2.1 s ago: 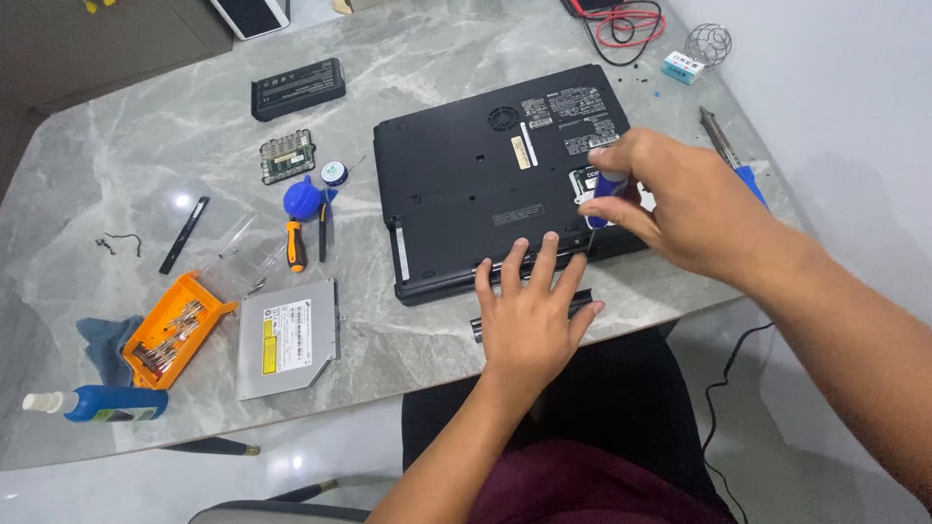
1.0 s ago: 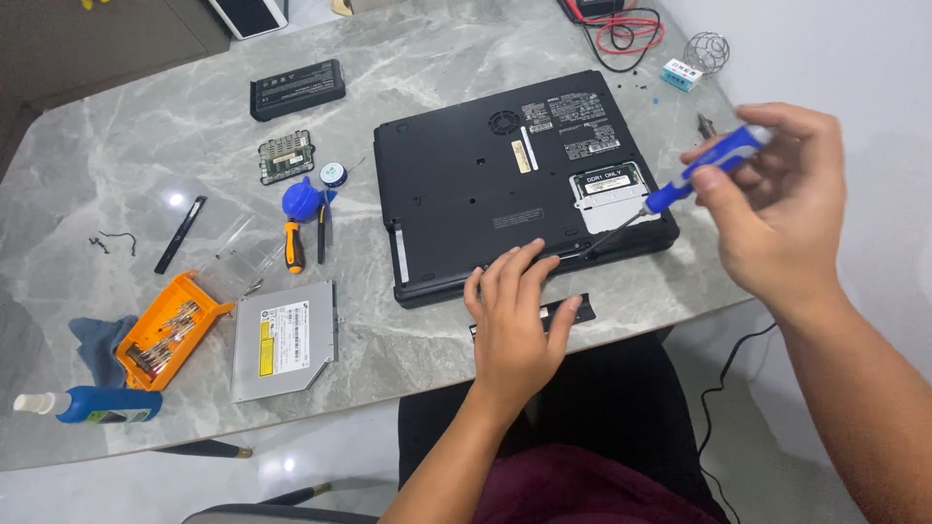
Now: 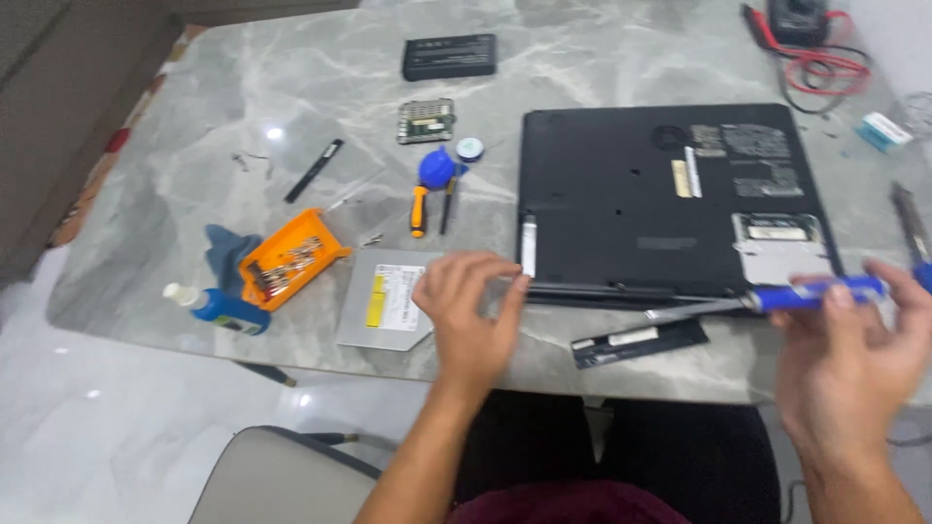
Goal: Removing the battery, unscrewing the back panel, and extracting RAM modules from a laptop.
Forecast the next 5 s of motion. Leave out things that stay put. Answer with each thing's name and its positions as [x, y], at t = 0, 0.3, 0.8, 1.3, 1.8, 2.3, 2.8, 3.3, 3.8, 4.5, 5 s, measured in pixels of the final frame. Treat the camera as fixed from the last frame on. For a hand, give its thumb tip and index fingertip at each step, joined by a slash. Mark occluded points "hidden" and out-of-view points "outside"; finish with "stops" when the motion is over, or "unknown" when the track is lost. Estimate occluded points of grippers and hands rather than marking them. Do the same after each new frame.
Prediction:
blue-handled screwdriver: [783, 298] [775, 340] [778, 340] [777, 342] [783, 348] [839, 390] [765, 334] [731, 317] [747, 315] [740, 317] [751, 313]
long black plastic cover strip: [639, 344] [639, 344] [639, 344] [639, 344] [649, 343] [648, 310] [666, 293] [654, 290] stops
left hand: [523, 277]/[518, 278] [362, 209]/[367, 203] [342, 196]/[341, 198] [393, 229]/[397, 213] [602, 386]/[597, 352] [581, 334]/[582, 322] [632, 311]/[624, 289] [624, 318]/[617, 281] [619, 308]/[617, 275] [622, 311]/[612, 275] [613, 308]/[611, 268]
right hand: [833, 286]/[875, 269] [822, 333]/[845, 309] [822, 332]/[845, 306] [819, 333]/[838, 307] [832, 337]/[859, 317] [879, 355]/[902, 322] [724, 345]/[727, 289] [710, 321]/[708, 290] [717, 317]/[722, 285] stops

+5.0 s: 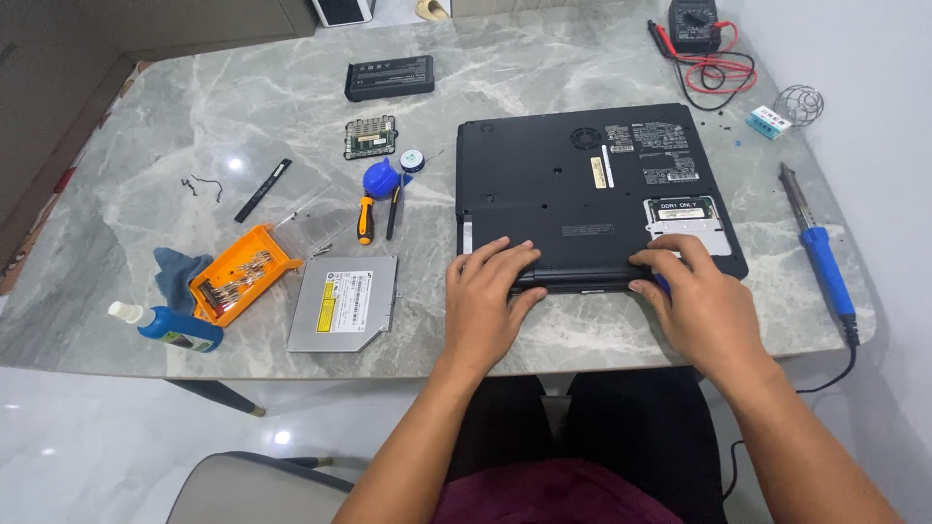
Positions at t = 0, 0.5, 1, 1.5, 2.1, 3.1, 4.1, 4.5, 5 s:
blue-handled screwdriver: [661, 282] [657, 275] [652, 267] [647, 258] [505, 219] [265, 161] [313, 134] [488, 154] [634, 249]
left hand: [544, 290]/[538, 254] [539, 283]/[538, 265] [541, 287]/[541, 271] [542, 289]/[548, 262] [530, 286]/[537, 264] [513, 294]/[517, 291] [510, 298]/[515, 264] [463, 259]/[453, 240] [507, 270]/[503, 253]
right hand: [638, 284]/[639, 264] [633, 290]/[634, 260] [635, 288]/[632, 271] [637, 256]/[611, 229] [505, 186]/[531, 137] [258, 161]/[264, 142] [327, 109]/[327, 89] [527, 112]/[553, 107] [701, 232]/[712, 235]

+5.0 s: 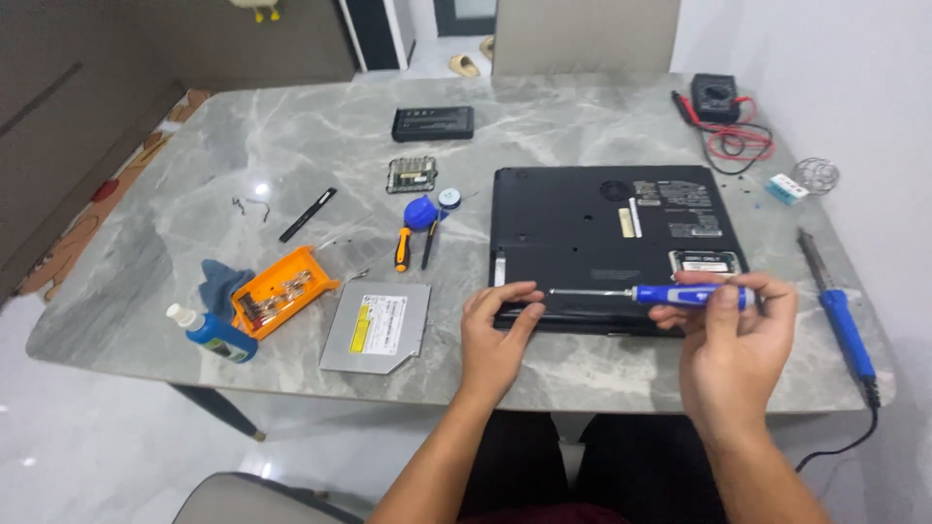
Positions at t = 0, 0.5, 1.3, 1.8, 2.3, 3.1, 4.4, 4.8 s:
blue-handled screwdriver: [663, 294] [663, 323] [663, 330] [668, 332] [690, 286] [615, 258] [599, 253] [603, 263]
left hand: [539, 305]/[536, 289] [557, 319]/[554, 310] [557, 319]/[556, 316] [563, 320]/[562, 316] [572, 323]/[571, 305] [570, 322]/[568, 310] stops
right hand: [727, 283]/[736, 287] [724, 319]/[734, 319] [722, 327]/[733, 329] [731, 326]/[742, 320] [723, 262]/[756, 256] [605, 238]/[628, 219] [608, 229]/[622, 225] [599, 232]/[623, 230]

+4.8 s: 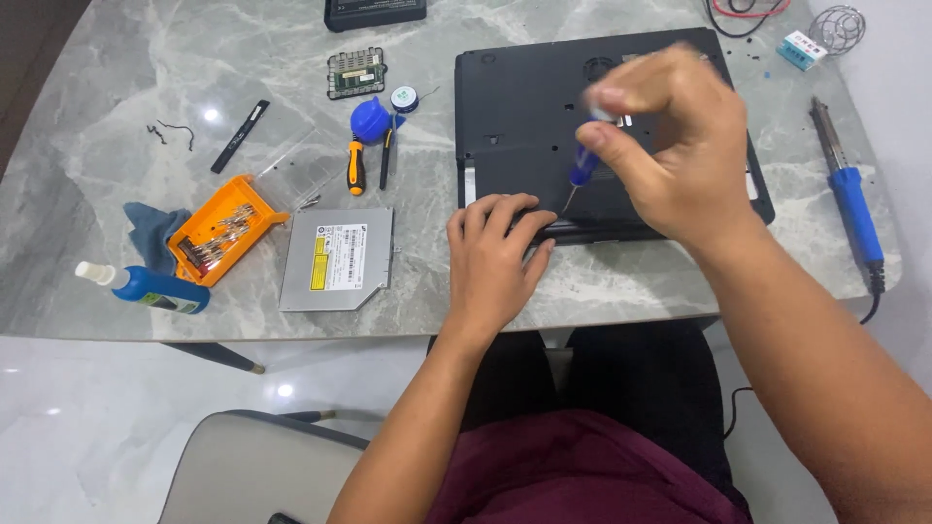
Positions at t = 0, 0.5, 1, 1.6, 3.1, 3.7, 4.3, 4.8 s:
blue-handled screwdriver: [587, 160] [584, 157] [587, 143] [601, 138] [600, 139] [596, 143] [583, 141] [576, 105]
left hand: [547, 240]/[551, 219] [545, 241]/[550, 216] [548, 242]/[550, 213] [549, 238]/[550, 213] [557, 238]/[549, 203] [557, 238]/[548, 205] [537, 221]/[540, 220] [450, 220]/[461, 216]
right hand: [581, 118]/[612, 112] [582, 123]/[610, 114] [597, 127]/[607, 94] [607, 120]/[633, 83] [610, 116]/[638, 77] [606, 123]/[632, 87] [604, 118]/[637, 78] [629, 65]/[632, 22]

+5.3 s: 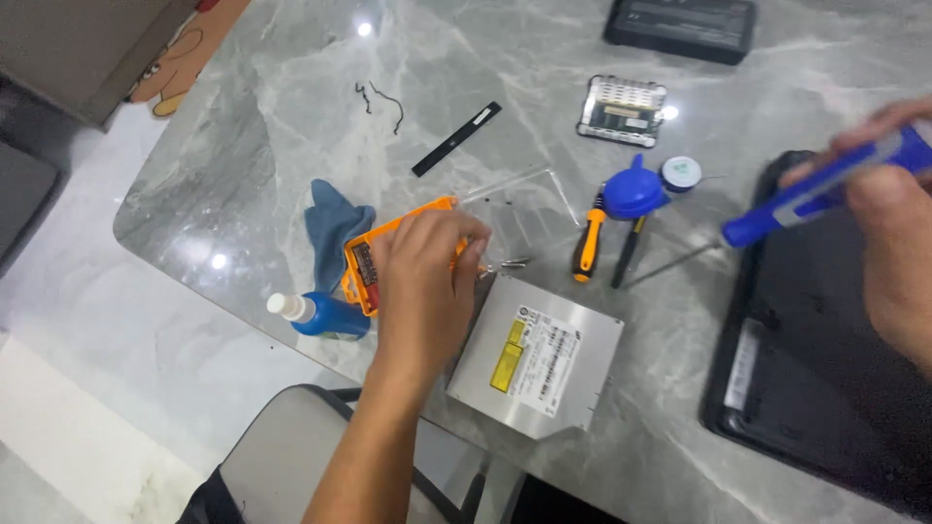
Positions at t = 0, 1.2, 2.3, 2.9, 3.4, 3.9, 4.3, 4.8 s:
blue-handled screwdriver: [786, 211] [689, 135] outside outside outside outside outside outside
black laptop: [837, 342] [837, 342] [837, 342] [837, 342] [890, 325] [901, 339] [854, 315] [889, 367]
orange screwdriver bit case with clear lid: [382, 255] [390, 250] [420, 242] [419, 260] stops
left hand: [475, 242]/[485, 240] [498, 273]/[487, 169] [520, 259]/[494, 175] [765, 385]/[745, 272] [753, 441]/[721, 392] [873, 500]/[741, 360] outside/[903, 520] outside
right hand: [866, 163]/[870, 126] [728, 106]/[778, 58] outside outside outside outside outside outside

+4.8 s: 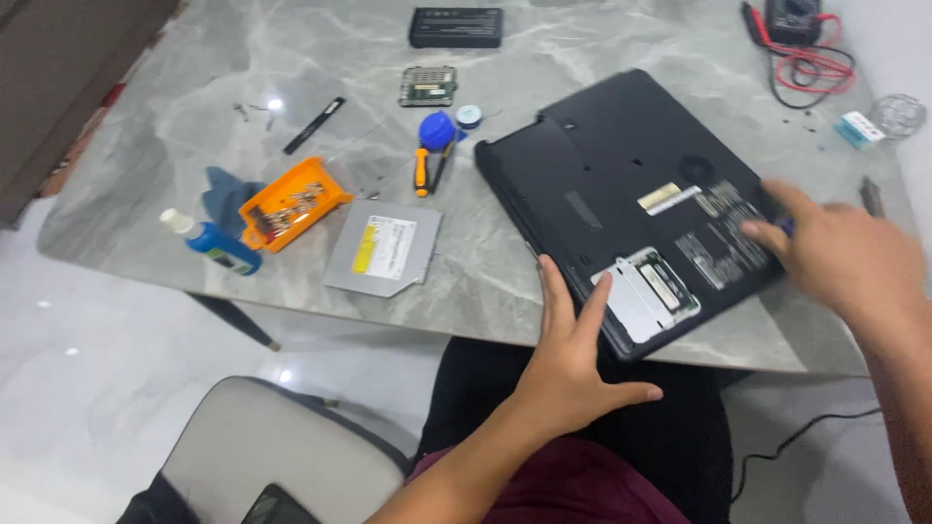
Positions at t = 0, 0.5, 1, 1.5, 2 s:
blue-handled screwdriver: [786, 227] [771, 258] [753, 250] [705, 297] [857, 339]
black laptop: [635, 211] [649, 203] [632, 184] [617, 188] [619, 211]
left hand: [660, 396]/[604, 274] [594, 345]/[578, 270] [571, 297]/[578, 256] [514, 266]/[519, 242] [530, 314]/[515, 275]
right hand: [741, 221]/[768, 184] [745, 251]/[774, 223] [732, 245]/[756, 219] [679, 292]/[709, 263] [821, 325]/[838, 296]

